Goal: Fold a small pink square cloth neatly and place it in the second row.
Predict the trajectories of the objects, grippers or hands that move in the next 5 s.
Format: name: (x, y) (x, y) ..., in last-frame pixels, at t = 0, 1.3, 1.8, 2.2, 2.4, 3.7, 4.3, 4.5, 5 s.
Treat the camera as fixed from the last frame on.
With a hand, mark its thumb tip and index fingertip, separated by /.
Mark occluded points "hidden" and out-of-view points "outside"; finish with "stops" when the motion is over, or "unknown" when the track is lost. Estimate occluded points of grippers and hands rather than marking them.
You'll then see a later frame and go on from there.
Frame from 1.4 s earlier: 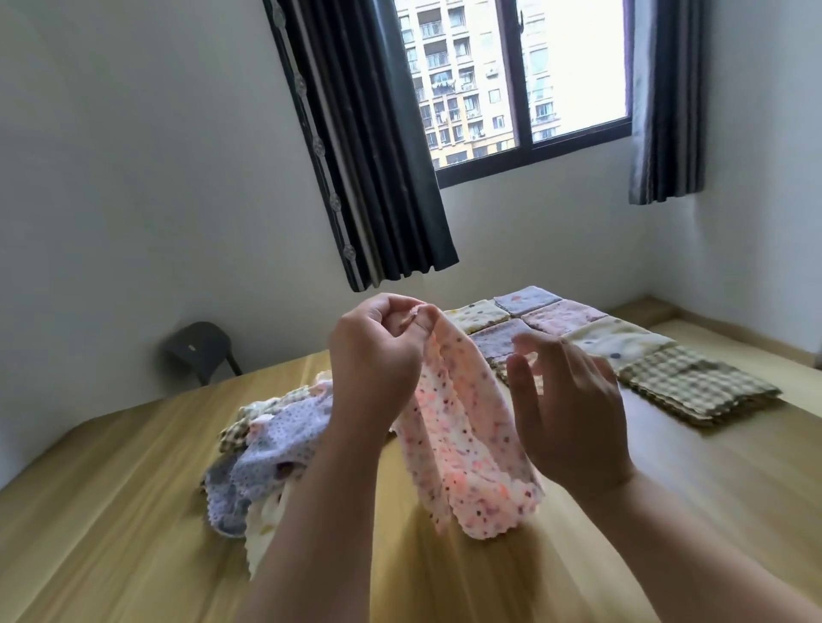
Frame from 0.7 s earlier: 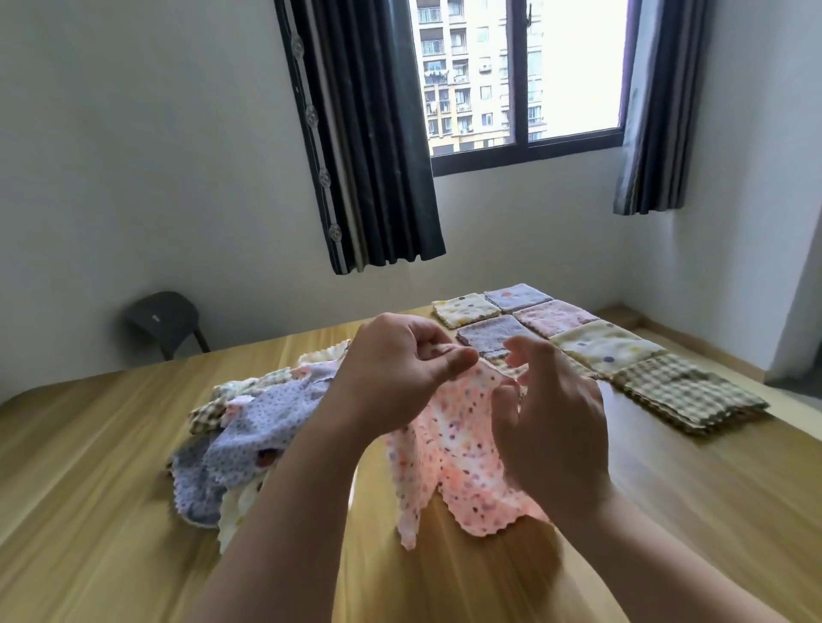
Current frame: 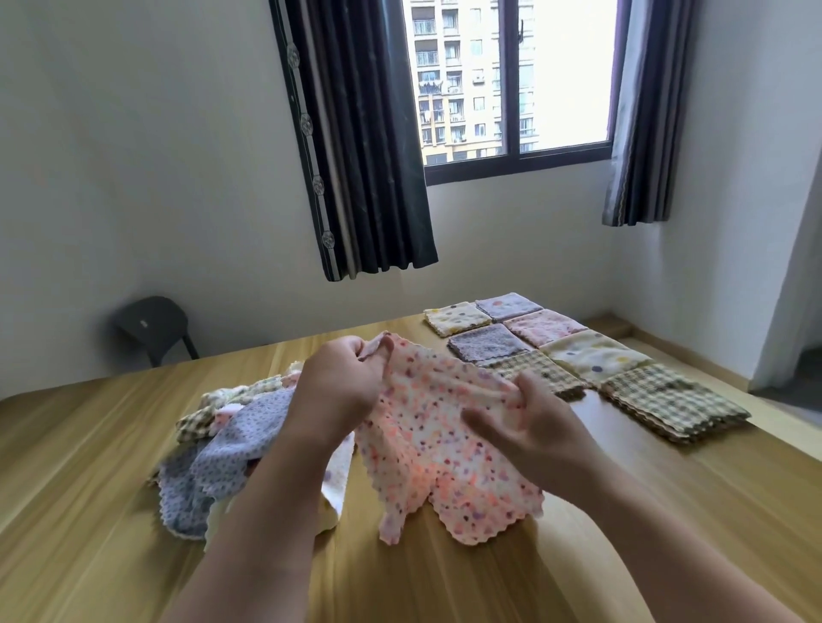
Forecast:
pink dotted square cloth: (439, 434) (450, 454) (462, 486) (461, 473) (463, 475) (469, 420) (467, 415) (464, 416) (460, 425)
left hand: (387, 334)/(377, 376) (382, 476)/(380, 471) (376, 464)/(387, 461) (382, 452)/(397, 447) (383, 452)/(404, 440) (403, 387)/(399, 376) (390, 379)/(391, 373) (383, 377)/(387, 376) (374, 395)/(390, 390)
right hand: (465, 407)/(502, 413) (525, 453)/(535, 459) (509, 441)/(517, 450) (513, 445)/(523, 441) (520, 448)/(522, 435) (542, 376)/(554, 361) (547, 371)/(554, 367) (545, 370)/(550, 367) (535, 382)/(534, 372)

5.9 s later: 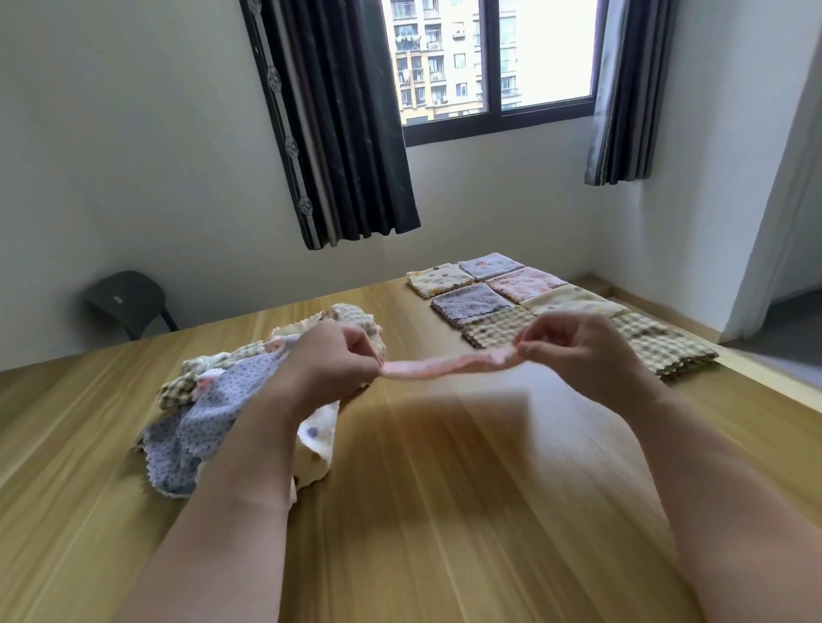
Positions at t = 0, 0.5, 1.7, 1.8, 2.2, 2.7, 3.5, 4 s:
pink dotted square cloth: (450, 365) (448, 411) (465, 411) (467, 411) (460, 412) (458, 424) (424, 383) (443, 380)
left hand: (372, 374)/(376, 374) (391, 418)/(400, 420) (455, 401)/(429, 373) (444, 401)/(410, 375) (386, 402)/(376, 396) (384, 389)/(380, 382) (371, 312)/(377, 311) (432, 320)/(425, 308)
right hand: (518, 351)/(518, 349) (502, 393)/(521, 405) (495, 390)/(498, 362) (511, 391)/(513, 361) (518, 378)/(518, 381) (506, 382)/(519, 383) (499, 370)/(462, 366) (465, 345)/(466, 355)

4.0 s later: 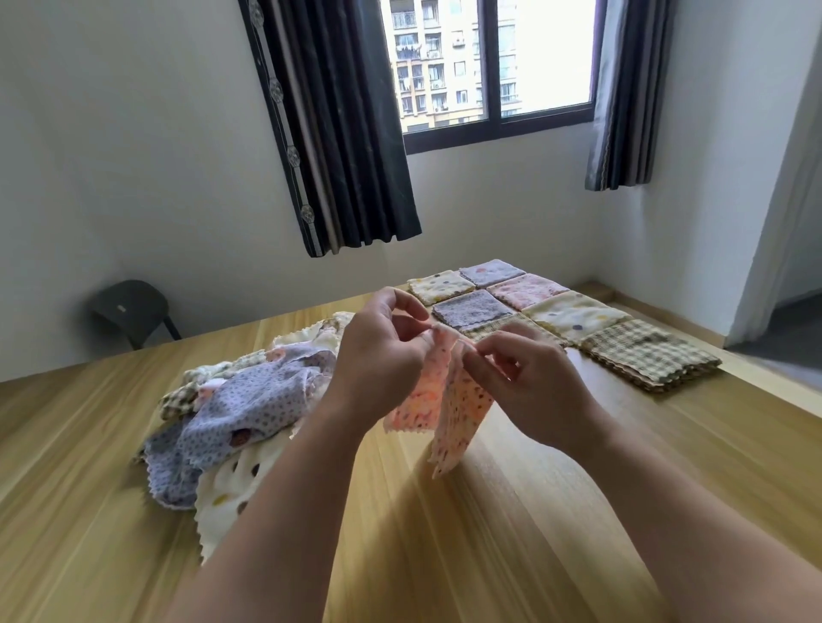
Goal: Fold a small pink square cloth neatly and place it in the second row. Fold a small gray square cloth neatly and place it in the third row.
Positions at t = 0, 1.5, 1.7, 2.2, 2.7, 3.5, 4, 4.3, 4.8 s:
pink dotted square cloth: (444, 390) (424, 380) (425, 381) (433, 380) (472, 399) (505, 423) (540, 385) (526, 378) (580, 378)
gray speckled square cloth: (254, 401) (254, 401) (254, 401) (254, 401) (254, 401) (254, 401) (254, 401) (254, 401) (233, 410)
left hand: (432, 330)/(425, 318) (403, 305)/(404, 279) (388, 302)/(385, 280) (382, 321)/(377, 307) (410, 371)/(407, 356) (505, 426)/(509, 417) (547, 391)/(551, 390) (494, 391)/(503, 359) (329, 415)/(338, 381)
right hand: (465, 355)/(467, 364) (453, 387)/(462, 396) (460, 367)/(466, 376) (477, 357)/(463, 378) (506, 351)/(510, 370) (540, 400)/(524, 386) (584, 370)/(580, 364) (561, 371)/(559, 368) (388, 433)/(363, 392)

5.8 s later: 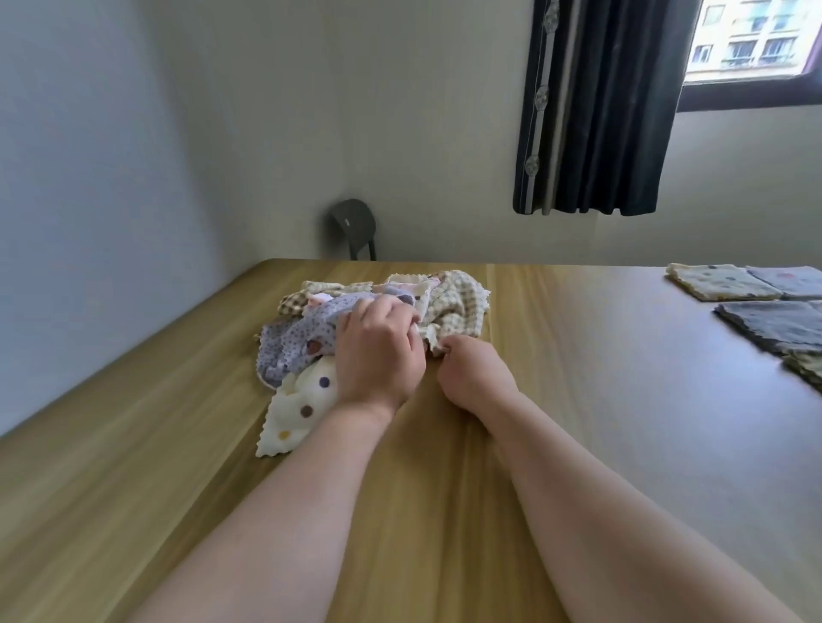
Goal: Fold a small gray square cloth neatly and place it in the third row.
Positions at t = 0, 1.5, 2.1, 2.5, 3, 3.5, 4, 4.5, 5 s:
gray speckled square cloth: (321, 328) (463, 327) (483, 326) (590, 328) (621, 478) (626, 453) (615, 418) (617, 402) (614, 416)
left hand: (401, 333)/(409, 327) (400, 215)/(393, 228) (413, 267)/(427, 236) (485, 234)/(501, 223) (551, 358)/(559, 354) (543, 348)/(540, 350) (533, 356)/(533, 349) (529, 395)/(542, 388) (529, 437)/(530, 433)
right hand: (457, 361)/(439, 360) (457, 280)/(471, 276) (524, 233)/(540, 270) (606, 189)/(615, 217) (728, 378)/(702, 392) (727, 363)/(754, 376) (698, 370)/(703, 369) (712, 417)/(719, 401) (720, 455)/(729, 447)

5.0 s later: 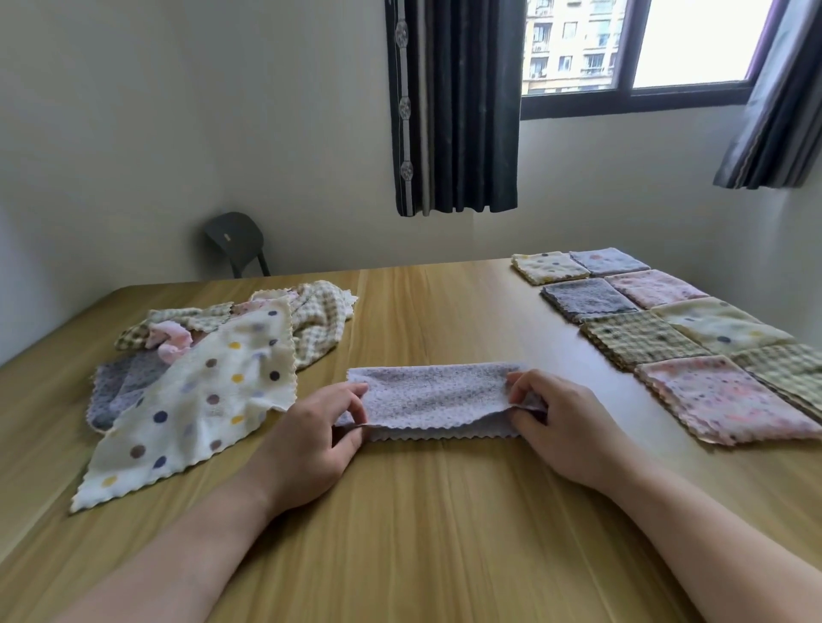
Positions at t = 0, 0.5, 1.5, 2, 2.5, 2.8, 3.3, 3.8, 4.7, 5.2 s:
gray speckled square cloth: (437, 399) (440, 399) (445, 395) (447, 401) (439, 400) (436, 402) (436, 399) (401, 346) (420, 352) (412, 349)
left hand: (366, 432)/(362, 429) (383, 428)/(367, 427) (439, 379)/(432, 357) (408, 385)/(384, 359) (362, 360)/(350, 369) (359, 369)/(359, 374) (369, 339)/(352, 331) (351, 291)/(374, 292) (408, 274)/(405, 258) (404, 258)/(396, 243)
right hand: (514, 417)/(514, 410) (520, 407)/(517, 419) (452, 385)/(445, 352) (500, 374)/(514, 355) (524, 345)/(523, 354) (515, 367)/(517, 368) (514, 357)/(498, 338) (459, 332)/(449, 343) (419, 285)/(439, 269) (417, 301)/(434, 305)

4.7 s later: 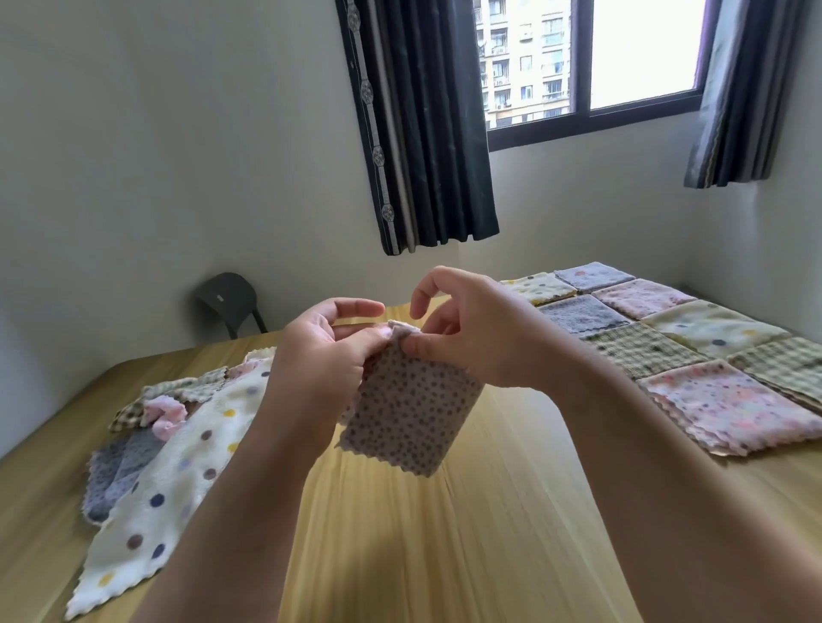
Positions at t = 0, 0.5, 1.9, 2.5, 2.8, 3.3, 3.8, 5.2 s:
gray speckled square cloth: (408, 405) (400, 402) (387, 375) (387, 374) (391, 367) (421, 415) (437, 436) (479, 303)
left hand: (388, 326)/(382, 311) (381, 312)/(371, 299) (321, 306)/(307, 298) (315, 316)/(304, 312) (315, 332)/(303, 327) (365, 377)/(350, 376) (426, 456)/(430, 459) (465, 320)/(465, 302)
right hand: (397, 338)/(415, 319) (398, 353)/(417, 354) (410, 313)/(411, 264) (419, 346)/(427, 368) (423, 308)/(422, 336) (439, 370)/(458, 367) (461, 465)/(470, 449) (504, 315)/(499, 296)

